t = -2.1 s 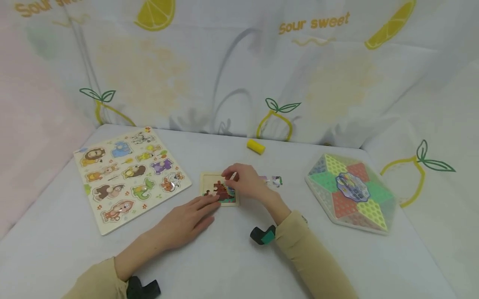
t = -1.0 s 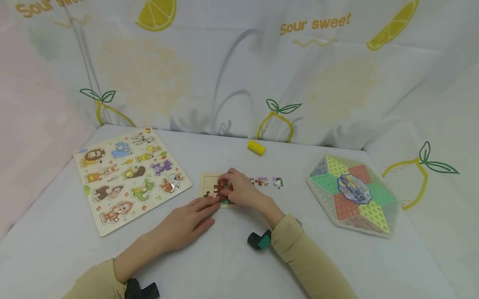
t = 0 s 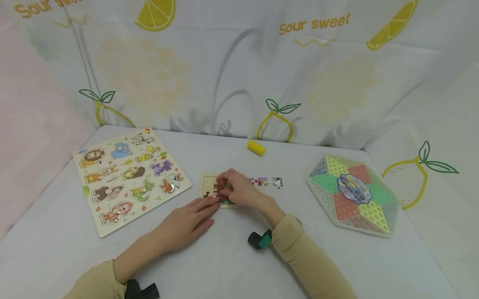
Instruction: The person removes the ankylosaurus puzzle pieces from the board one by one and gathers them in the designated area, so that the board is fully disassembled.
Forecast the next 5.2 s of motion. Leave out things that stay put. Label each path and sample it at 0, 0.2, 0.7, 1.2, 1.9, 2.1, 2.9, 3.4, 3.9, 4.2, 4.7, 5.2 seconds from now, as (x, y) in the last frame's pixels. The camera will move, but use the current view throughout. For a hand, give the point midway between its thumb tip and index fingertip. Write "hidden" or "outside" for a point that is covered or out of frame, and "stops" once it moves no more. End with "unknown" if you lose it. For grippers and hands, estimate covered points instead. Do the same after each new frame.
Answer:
brown jigsaw piece: (219, 188) (219, 188) (220, 187) (221, 188) (262, 182) (267, 186) (265, 196) stops
right hand: (214, 187) (215, 187) (216, 185) (216, 185) (257, 179) (264, 182) (262, 192) (261, 190) (263, 196) (263, 196) (261, 189) (229, 187)

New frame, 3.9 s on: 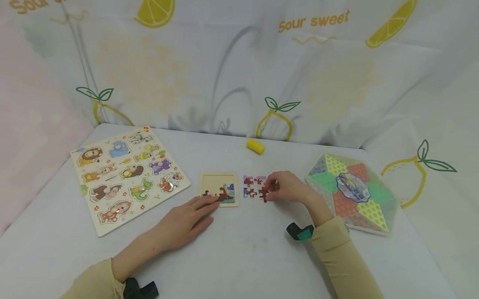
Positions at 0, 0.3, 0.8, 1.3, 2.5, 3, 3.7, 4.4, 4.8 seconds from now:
blue and brown jigsaw piece: (230, 189) (230, 189) (230, 189) (230, 189) (229, 190) (230, 190) (230, 189) (243, 184) (275, 187)
right hand: (262, 195) (262, 194) (260, 188) (228, 185) (223, 192) (223, 191) (222, 191) (239, 181) (268, 183)

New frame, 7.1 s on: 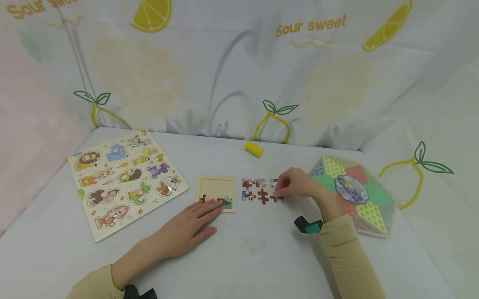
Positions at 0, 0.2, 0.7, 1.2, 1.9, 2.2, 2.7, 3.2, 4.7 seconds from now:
right hand: (273, 195) (266, 192) (224, 193) (207, 194) (201, 202) stops

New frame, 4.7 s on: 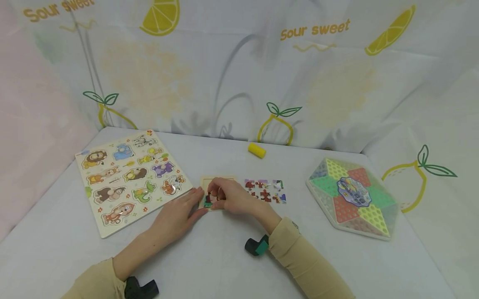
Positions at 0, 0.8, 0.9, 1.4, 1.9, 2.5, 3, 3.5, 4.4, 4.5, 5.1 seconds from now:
green corner jigsaw piece: (208, 202) (210, 200) (210, 201) (214, 198) (230, 196) (254, 212) (250, 213) stops
right hand: (205, 201) (209, 196) (209, 197) (214, 195) (228, 191) (250, 207) (245, 207) (248, 214) stops

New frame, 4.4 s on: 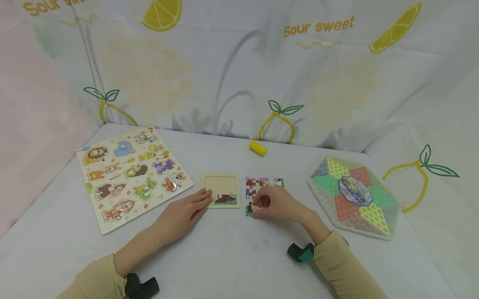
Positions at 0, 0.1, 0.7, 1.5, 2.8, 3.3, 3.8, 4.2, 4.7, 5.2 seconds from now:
right hand: (249, 212) (249, 213) (249, 211) (214, 202) (213, 202) (213, 202) (213, 202) (215, 197) (216, 196) (219, 198)

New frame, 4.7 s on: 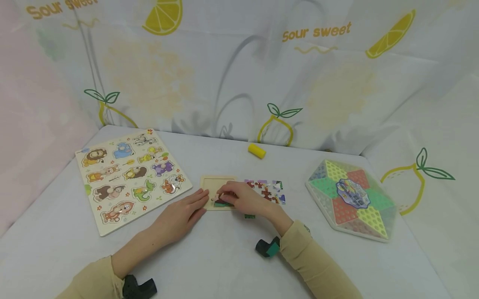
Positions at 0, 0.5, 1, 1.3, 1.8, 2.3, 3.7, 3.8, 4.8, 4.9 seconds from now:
brown and green edge jigsaw piece: (220, 202) (221, 204) (227, 205) (250, 205) (268, 214) stops
right hand: (215, 198) (217, 200) (223, 200) (247, 204) (266, 211) stops

